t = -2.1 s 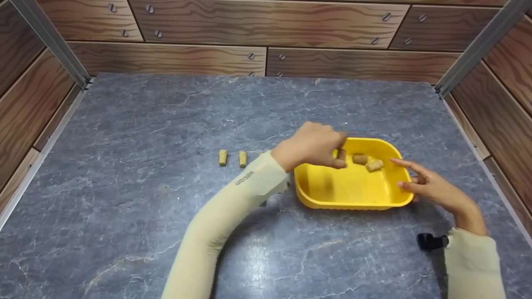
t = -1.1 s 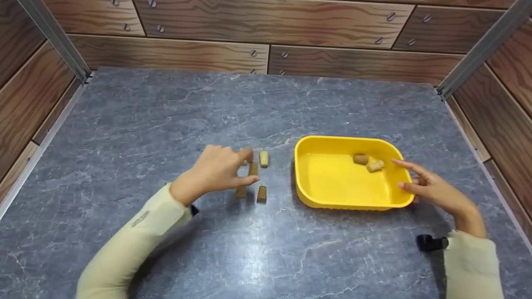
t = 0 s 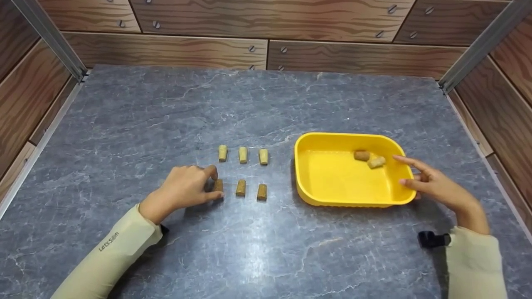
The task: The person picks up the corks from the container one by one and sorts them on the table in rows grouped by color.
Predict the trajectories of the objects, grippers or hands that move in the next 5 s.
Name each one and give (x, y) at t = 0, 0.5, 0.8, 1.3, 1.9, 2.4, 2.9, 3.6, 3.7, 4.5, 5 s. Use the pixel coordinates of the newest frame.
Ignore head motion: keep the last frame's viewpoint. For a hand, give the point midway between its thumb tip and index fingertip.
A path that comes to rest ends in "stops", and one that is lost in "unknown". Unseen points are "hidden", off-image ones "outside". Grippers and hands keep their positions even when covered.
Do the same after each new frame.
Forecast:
left hand: (228, 191) (228, 192) (228, 193) (227, 191) (257, 160) (304, 143) (343, 142) (382, 138) (384, 137) (379, 153) (376, 155)

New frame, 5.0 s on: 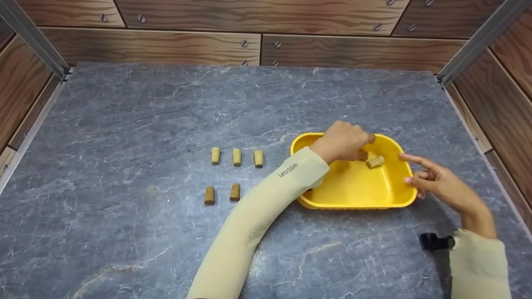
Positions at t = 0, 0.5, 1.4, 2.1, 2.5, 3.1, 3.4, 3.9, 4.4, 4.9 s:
dark brown cork: (209, 195) (209, 195) (209, 195) (209, 195) (209, 195) (205, 196) (203, 197) (199, 197) (194, 194) (198, 195)
dark brown cork: (362, 155) (362, 155) hidden (374, 150) (372, 153) (289, 170) (244, 179) (189, 195) stops
left hand: (375, 154) (370, 157) (368, 154) (382, 149) (383, 152) (298, 169) (252, 181) (199, 198) (193, 197) (197, 199)

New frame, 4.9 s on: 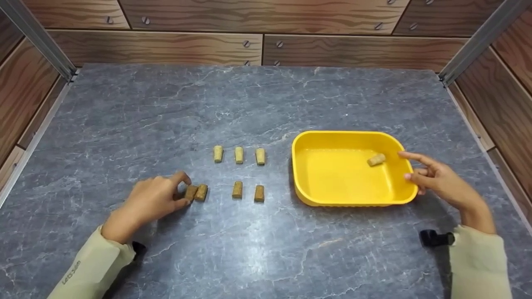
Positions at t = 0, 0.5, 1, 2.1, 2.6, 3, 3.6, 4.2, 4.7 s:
dark brown cork: (201, 193) (201, 192) (201, 192) (201, 192) (201, 192) (201, 192) (205, 191) (211, 190) (212, 191)
dark brown cork: (190, 194) (184, 194) (180, 197) (180, 194) (178, 192) (177, 191) hidden hidden hidden
left hand: (200, 196) (195, 199) (191, 199) (196, 198) (193, 195) (196, 192) (214, 195) (222, 189) (263, 152)

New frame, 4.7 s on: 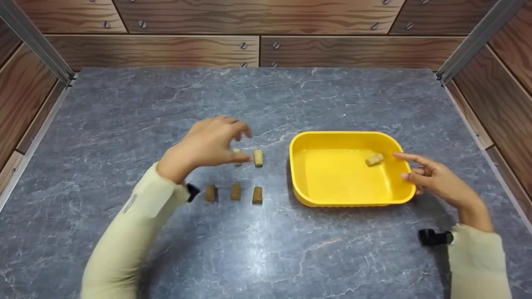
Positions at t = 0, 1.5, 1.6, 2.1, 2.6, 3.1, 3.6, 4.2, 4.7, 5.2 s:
light tan cork: (374, 159) (374, 159) (374, 159) (374, 159) (374, 159) (374, 159) (370, 161) (381, 157) (384, 158) (364, 147)
left hand: (261, 154) (402, 159) (400, 162) (390, 170) (381, 164) (379, 162) (379, 162) (383, 163) (386, 161) (368, 152)

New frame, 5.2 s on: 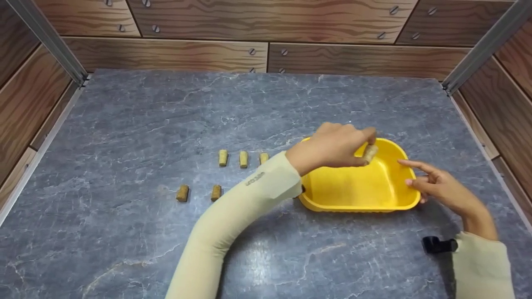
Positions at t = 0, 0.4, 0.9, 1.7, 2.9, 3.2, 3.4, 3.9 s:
light tan cork: (370, 153) (334, 152) (271, 148) (205, 153) (192, 159) stops
left hand: (373, 158) (338, 157) (278, 153) (215, 157) (202, 165) (201, 165) (200, 165) (203, 149)

